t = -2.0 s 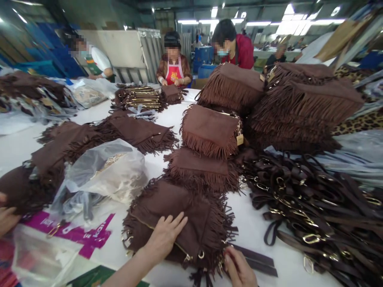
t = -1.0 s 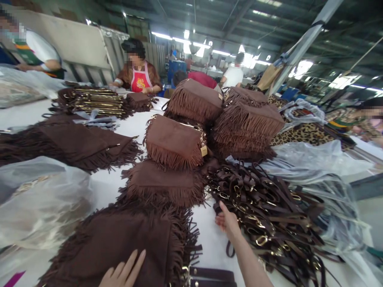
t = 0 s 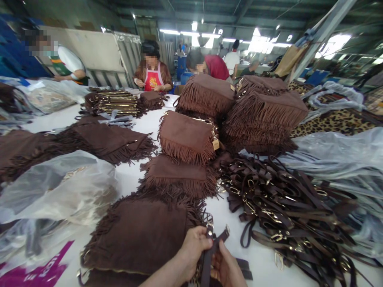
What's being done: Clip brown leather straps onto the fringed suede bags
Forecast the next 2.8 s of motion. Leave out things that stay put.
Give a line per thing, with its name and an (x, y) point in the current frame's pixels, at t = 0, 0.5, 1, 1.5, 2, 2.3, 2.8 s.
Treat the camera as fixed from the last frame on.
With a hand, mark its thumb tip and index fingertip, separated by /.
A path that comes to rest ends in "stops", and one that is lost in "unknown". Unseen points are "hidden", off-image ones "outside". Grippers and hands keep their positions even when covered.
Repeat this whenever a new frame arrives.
brown leather strap with clasp: (208, 255) (198, 226) (198, 245) (184, 275) (202, 280) (198, 283) hidden
brown leather strap with clasp: hidden (244, 230) (233, 229) stops
left hand: (214, 242)/(212, 237) (202, 225)/(199, 224) (198, 235)/(195, 251) (187, 249)/(184, 268) (176, 278)/(178, 256) (183, 269)/(186, 262) (181, 256)/(183, 264)

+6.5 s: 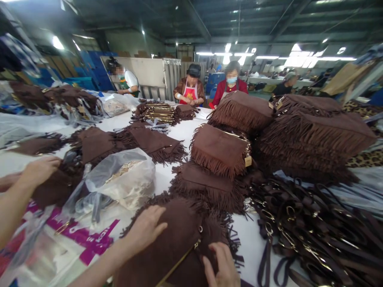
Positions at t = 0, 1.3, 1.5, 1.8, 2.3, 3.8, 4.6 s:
brown leather strap with clasp: (266, 259) (266, 259) (268, 260) (266, 258) (237, 266) outside (210, 275)
brown fringed suede bag: (174, 243) (170, 236) (170, 236) (170, 236) (170, 236) (173, 235) (172, 232)
left hand: (164, 226)/(167, 213) (171, 259)/(195, 253) (169, 262)/(196, 251) (190, 268)/(203, 257) (226, 236)/(226, 254) (202, 272)/(208, 260) (200, 259)/(205, 264)

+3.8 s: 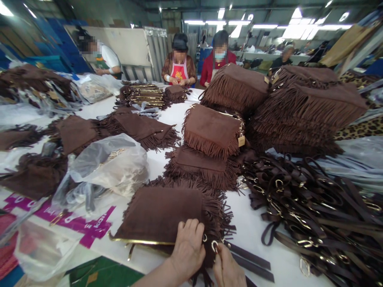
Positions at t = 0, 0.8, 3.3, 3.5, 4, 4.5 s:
brown leather strap with clasp: (219, 261) (205, 245) hidden hidden hidden hidden
brown fringed suede bag: (169, 215) (167, 214) (189, 206) stops
brown fringed suede bag: (213, 130) (213, 130) (192, 177) (180, 184) (170, 207) (170, 209)
left hand: (199, 244)/(203, 233) (197, 233)/(201, 237) (193, 171)/(194, 176) (184, 179)/(186, 185) (162, 219)/(181, 203) (161, 221)/(179, 206)
right hand: (219, 255)/(215, 245) (209, 233)/(205, 227) (230, 204)/(236, 190) (220, 205)/(220, 190) (215, 225)/(209, 222) (226, 243)/(220, 222)

